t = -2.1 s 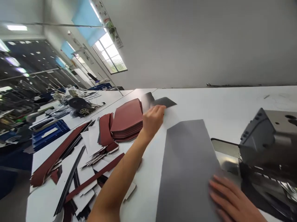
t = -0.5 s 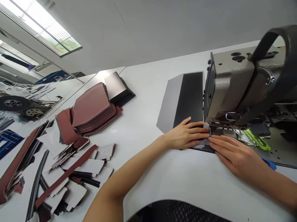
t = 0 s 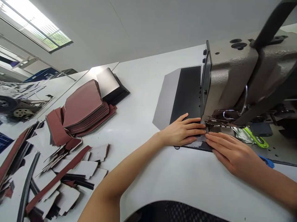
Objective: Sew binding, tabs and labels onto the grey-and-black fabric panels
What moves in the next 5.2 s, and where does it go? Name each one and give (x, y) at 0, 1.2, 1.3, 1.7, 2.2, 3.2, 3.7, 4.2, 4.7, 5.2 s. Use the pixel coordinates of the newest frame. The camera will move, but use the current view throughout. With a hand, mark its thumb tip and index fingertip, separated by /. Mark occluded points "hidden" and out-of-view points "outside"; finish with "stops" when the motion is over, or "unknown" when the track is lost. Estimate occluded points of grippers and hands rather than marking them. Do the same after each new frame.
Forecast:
grey fabric panel with maroon reverse: (179, 105) (178, 106) (177, 106) (178, 104) (177, 105) (178, 104) (177, 105) (178, 104) (178, 103) (179, 99)
left hand: (197, 140)/(205, 134) (181, 121)/(183, 107) (180, 124)/(182, 109) (181, 127)/(182, 110) (180, 128)/(181, 111) (188, 137)/(192, 137) (195, 138)/(190, 139) (193, 137)/(204, 138) (193, 138)/(206, 138) (196, 128)/(205, 130)
right hand: (216, 149)/(206, 142) (217, 152)/(207, 143) (219, 149)/(208, 141) (220, 144)/(209, 144) (212, 141)/(202, 136) (211, 142)/(207, 143) (208, 140)/(210, 144) (215, 136)/(211, 138) (223, 141)/(207, 138) (221, 138)/(208, 130)

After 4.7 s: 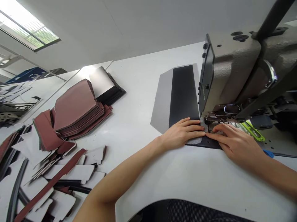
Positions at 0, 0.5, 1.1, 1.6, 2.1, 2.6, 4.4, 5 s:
grey fabric panel with maroon reverse: (176, 101) (177, 96) (178, 93) (178, 92) (157, 130) (160, 161) (161, 165) (157, 162)
black rectangular panel: (184, 99) (184, 93) (185, 90) (185, 90) (157, 119) (160, 147) (161, 148) (156, 147)
left hand: (193, 135)/(205, 134) (195, 125)/(204, 127) (198, 123)/(204, 124) (194, 121)/(204, 125) (197, 134)/(206, 126) (203, 143)/(206, 133) (157, 157)/(152, 138) (185, 155)/(197, 146)
right hand: (222, 137)/(206, 134) (220, 133)/(207, 127) (219, 133)/(210, 128) (220, 133)/(210, 129) (231, 138)/(220, 134) (219, 150)/(213, 139) (216, 161)/(216, 147) (219, 157)/(212, 149)

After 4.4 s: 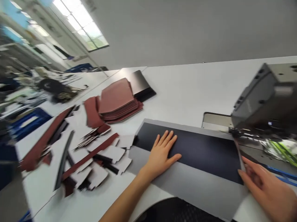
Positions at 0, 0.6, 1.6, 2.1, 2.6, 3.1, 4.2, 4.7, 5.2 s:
grey fabric panel with maroon reverse: (185, 163) (181, 159) (188, 167) (188, 166) (185, 163) (184, 160) (187, 157) (188, 144) (189, 134)
black rectangular panel: (186, 148) (182, 145) (190, 147) (189, 148) (186, 147) (184, 145) (187, 143) (185, 132) (189, 123)
left hand: (181, 155)/(178, 137) (210, 159)/(223, 155) (239, 171)/(234, 151) (238, 172)/(235, 150) (236, 170)/(233, 150) (233, 168)/(241, 155) (234, 166)/(238, 160) (232, 149)/(236, 143) (233, 141)/(227, 141)
right hand: (244, 174)/(244, 161) (249, 169)/(239, 161) (247, 179)/(239, 160) (226, 179)/(220, 151) unknown

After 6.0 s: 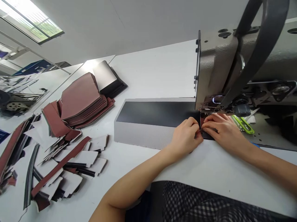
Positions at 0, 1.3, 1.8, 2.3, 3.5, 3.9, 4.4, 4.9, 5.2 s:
grey fabric panel with maroon reverse: (158, 125) (157, 124) (158, 124) (157, 124) (157, 124) (157, 122) (158, 115) stops
black rectangular panel: (159, 114) (158, 113) (158, 113) (157, 113) (158, 113) (158, 111) (159, 105) stops
left hand: (197, 132)/(197, 135) (192, 135)/(201, 135) (190, 134)/(204, 130) (191, 133)/(203, 131) (192, 134)/(203, 130) (193, 131)/(202, 129) (192, 121)/(201, 119) stops
right hand: (206, 126)/(203, 131) (208, 129)/(203, 129) (210, 128)/(204, 130) (208, 130)/(202, 132) (214, 134)/(205, 129) (215, 131)/(204, 126) (213, 124)/(203, 118) stops

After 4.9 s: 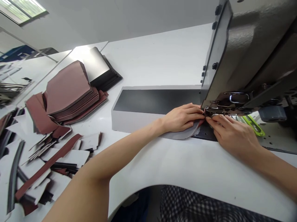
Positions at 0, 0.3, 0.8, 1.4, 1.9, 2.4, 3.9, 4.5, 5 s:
grey fabric panel with maroon reverse: (157, 112) (158, 112) (158, 112) (158, 112) (155, 122) (153, 138) (156, 140) (156, 133) (157, 129)
black rectangular panel: (158, 101) (159, 101) (159, 101) (159, 101) (155, 111) (148, 129) (150, 130) (151, 125) (151, 121)
left hand: (195, 121)/(206, 120) (195, 121)/(206, 119) (196, 120)/(205, 118) (195, 119)/(204, 117) (196, 121)/(205, 118) (199, 125)/(208, 118) (201, 135)/(211, 139) (199, 132)/(209, 128) (201, 131)/(210, 131)
right hand: (218, 125)/(208, 119) (217, 125)/(209, 120) (216, 126)/(207, 119) (216, 126)/(208, 120) (207, 130)/(207, 123) (213, 132)/(208, 126) (219, 146)/(207, 144) (219, 141)/(207, 139) (222, 131)/(211, 130)

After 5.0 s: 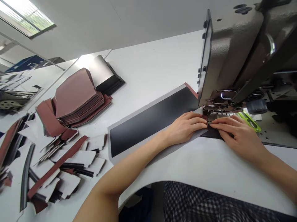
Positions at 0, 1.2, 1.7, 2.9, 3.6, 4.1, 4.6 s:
grey fabric panel with maroon reverse: (159, 128) (160, 118) (158, 120) (182, 154) (179, 148) (181, 153) (181, 155)
black rectangular panel: (153, 121) (155, 110) (154, 113) (164, 155) (163, 145) (163, 152) (163, 154)
left hand: (200, 128)/(208, 128) (194, 111)/(203, 114) (194, 111)/(203, 114) (175, 95)/(180, 95) (182, 96)/(181, 99) (165, 113)/(169, 111) (165, 134)/(170, 133)
right hand: (220, 128)/(210, 127) (217, 127)/(206, 121) (217, 127)/(206, 123) (216, 132)/(204, 125) (272, 114)/(261, 112) (245, 107)/(255, 116) unknown

